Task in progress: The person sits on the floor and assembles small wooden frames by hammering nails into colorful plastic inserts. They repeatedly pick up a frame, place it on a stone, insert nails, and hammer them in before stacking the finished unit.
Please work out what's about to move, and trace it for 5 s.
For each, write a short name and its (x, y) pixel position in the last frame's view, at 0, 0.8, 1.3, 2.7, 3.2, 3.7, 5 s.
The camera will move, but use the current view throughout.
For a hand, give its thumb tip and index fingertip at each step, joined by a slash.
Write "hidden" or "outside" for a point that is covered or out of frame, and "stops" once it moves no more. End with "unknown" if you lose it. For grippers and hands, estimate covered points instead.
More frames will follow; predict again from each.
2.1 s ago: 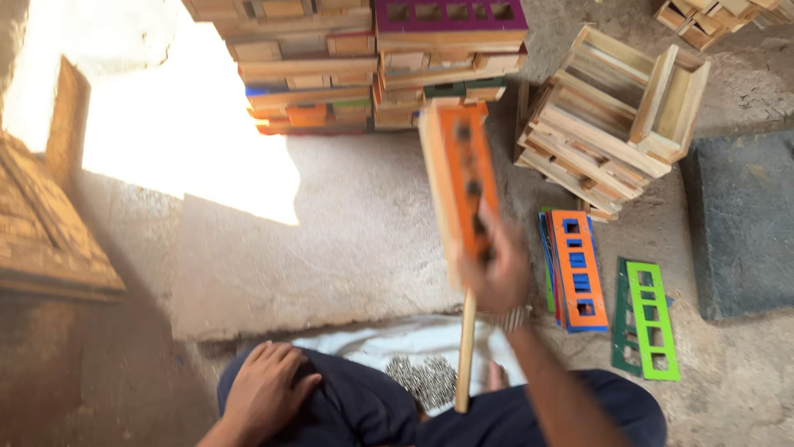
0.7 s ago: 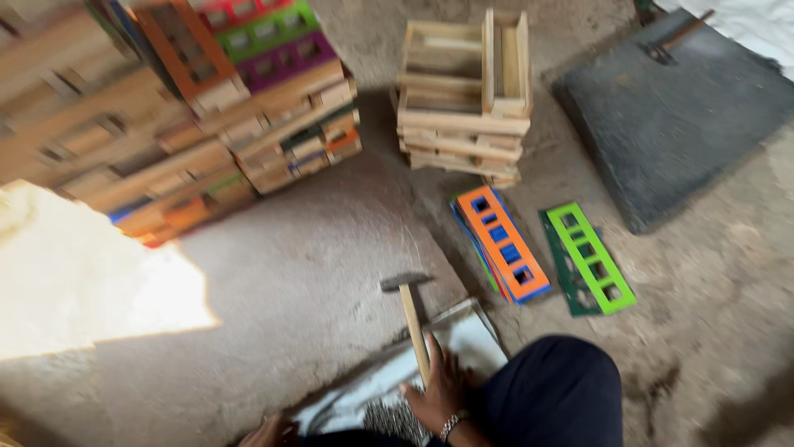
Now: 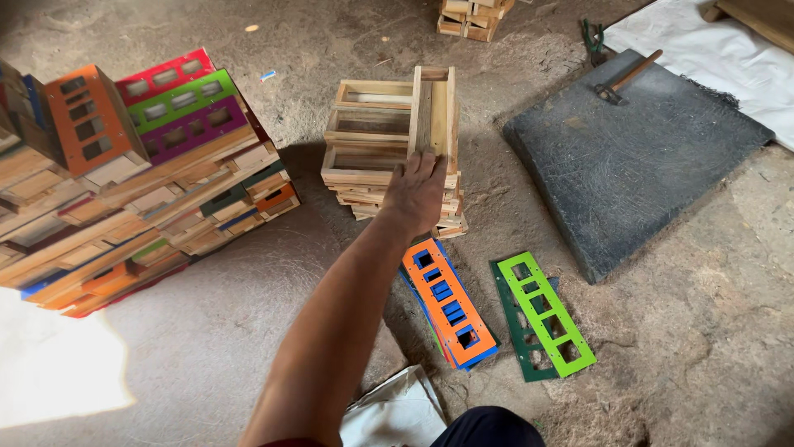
hammer with light wooden handle: (337, 400) (346, 387) (333, 429) (249, 415) outside outside (352, 382)
open wooden frame: (433, 118) (321, 320) (214, 441) (201, 426) outside (214, 414) (198, 436)
orange plastic faceplate: (448, 300) (448, 300) (448, 300) (448, 300) (448, 300) (448, 300) (431, 291)
left hand: (426, 191)/(441, 150) (293, 416)/(304, 393) outside/(155, 446) (190, 435)/(183, 438) outside outside outside
right hand: (299, 441)/(330, 403) (308, 431)/(320, 414) (328, 446)/(332, 434) (298, 432)/(313, 407) outside outside (432, 343)/(438, 324)

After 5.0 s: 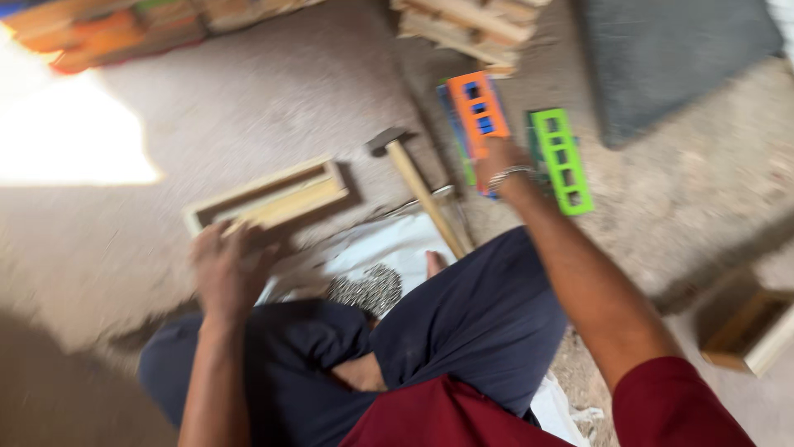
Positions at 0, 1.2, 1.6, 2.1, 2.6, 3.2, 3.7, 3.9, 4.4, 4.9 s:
orange plastic faceplate: (479, 118) (361, 112) (255, 196) (267, 194) stops
left hand: (265, 244)/(240, 223) (177, 214)/(174, 210) (181, 222)/(184, 215) (220, 226)/(195, 217) (245, 246)/(168, 201) (211, 246)/(196, 201) (244, 248)/(187, 184) (336, 298)/(331, 265) (374, 295)/(370, 292) (329, 230)/(329, 221)
right hand: (473, 165)/(478, 151) (399, 166)/(401, 146) (306, 204)/(299, 182) (331, 205)/(334, 142) (336, 204)/(317, 135) (349, 191)/(307, 140) (366, 209)/(349, 144) (402, 232)/(410, 172) (412, 220)/(424, 181) (401, 217)/(414, 187)

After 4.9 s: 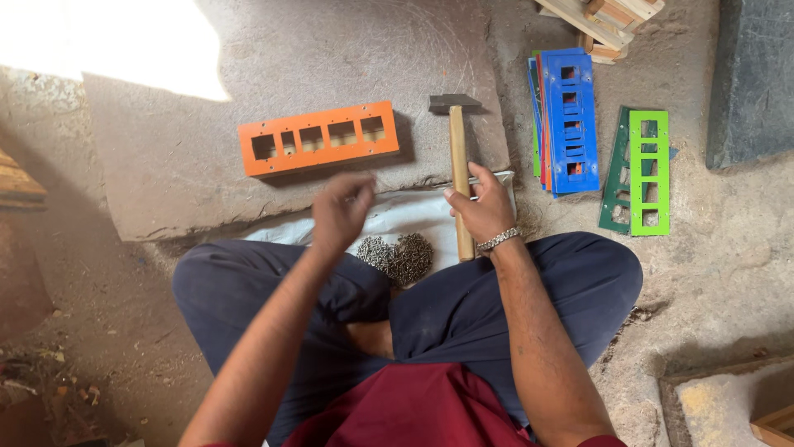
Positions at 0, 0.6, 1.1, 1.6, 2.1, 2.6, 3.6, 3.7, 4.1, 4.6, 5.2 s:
hammer with light wooden handle: (459, 168) (453, 134) (421, 122) (363, 112) (339, 81) (342, 101) (249, 28) (254, 100) (324, 116) (344, 124) (448, 180)
left hand: (371, 188)/(373, 179) (364, 106)/(365, 103) (369, 110)/(370, 107) (365, 110)/(361, 85) (365, 110)/(343, 70) (366, 109)/(340, 70) (349, 109)/(337, 74) (350, 104)/(335, 73) (350, 100)/(338, 76) (353, 105)/(339, 78) (274, 179)/(253, 104)
right hand: (448, 192)/(470, 164) (443, 188)/(460, 161) (452, 169)/(447, 164) (415, 204)/(428, 159) (414, 186)/(420, 140) (417, 195)/(421, 148) (461, 143)/(463, 124) (388, 175)/(389, 132) (410, 187)/(415, 143) (417, 197)/(425, 155) (456, 199)/(475, 170)

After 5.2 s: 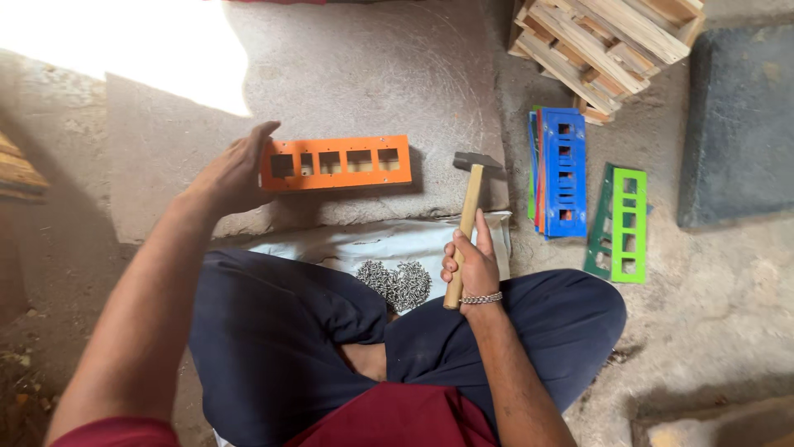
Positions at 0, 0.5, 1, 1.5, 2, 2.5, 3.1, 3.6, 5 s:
hammer with light wooden handle: (468, 221) (487, 224) (485, 236) (485, 238) (486, 237) (486, 237) (490, 236) (433, 197) (412, 161)
open wooden frame: (336, 169) (415, 159) stops
orange plastic faceplate: (335, 163) (414, 153) stops
left hand: (284, 198)/(275, 125) (356, 186)/(358, 113) (380, 271)/(382, 257) (397, 286)/(393, 286) (360, 171)/(361, 180) (361, 135)/(364, 131) (366, 140)/(367, 136) (369, 139)/(371, 136) (367, 137)/(346, 116)
right hand: (458, 235)/(476, 209) (478, 231)/(493, 211) (478, 239)/(477, 231) (478, 240)/(472, 245) (478, 238)/(472, 243) (481, 242)/(473, 241) (483, 243)/(476, 240) (426, 249)/(452, 210) (416, 217)/(428, 175)

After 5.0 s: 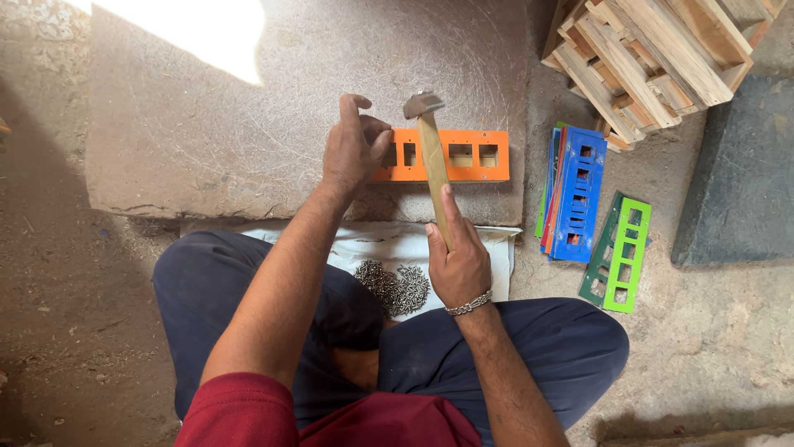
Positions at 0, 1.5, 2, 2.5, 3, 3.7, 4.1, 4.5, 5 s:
hammer with light wooden handle: (434, 168) (433, 155) (476, 202) (506, 238) (487, 235) (477, 232) stops
open wooden frame: (432, 160) (428, 159) (437, 162) (361, 120) (334, 155) (372, 169) stops
orange plastic faceplate: (432, 155) (427, 154) (438, 156) (362, 117) (336, 148) (374, 162) stops
left hand: (386, 131)/(367, 105) (370, 129)/(364, 113) (404, 145)/(388, 110) (373, 194)/(345, 169) (345, 175)/(344, 123) (394, 297)/(397, 270) (388, 297)/(387, 288) (401, 261)/(401, 258) (409, 132)/(413, 127)
right hand: (429, 227)/(449, 185) (427, 221)/(447, 180) (456, 251)/(489, 214) (485, 254)/(515, 226) (474, 247)/(491, 224) (457, 252)/(484, 223) stops

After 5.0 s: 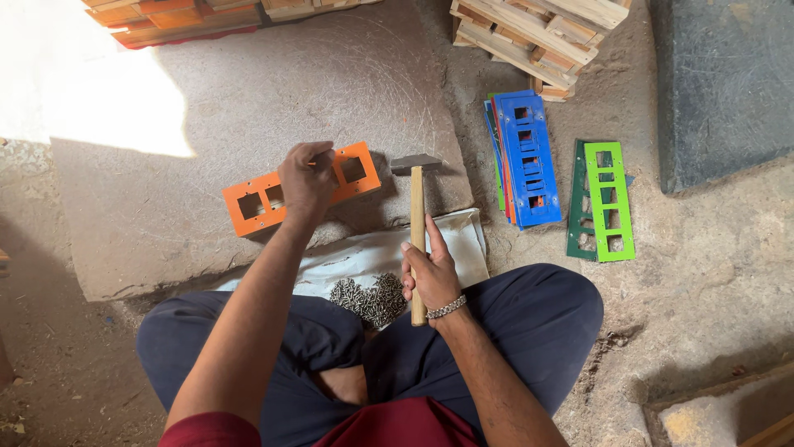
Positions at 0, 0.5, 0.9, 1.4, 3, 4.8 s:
hammer with light wooden handle: (418, 226) (417, 225) (395, 198) (377, 180) (536, 136) hidden
left hand: (330, 151)/(332, 145) (342, 151)/(344, 148) (347, 154)/(348, 150) (343, 154)/(336, 129) (325, 149)/(307, 120) unknown
right hand: (404, 247)/(424, 214) (404, 247)/(426, 216) (393, 253)/(412, 212) (388, 238)/(393, 191) (442, 197)/(467, 174) unknown

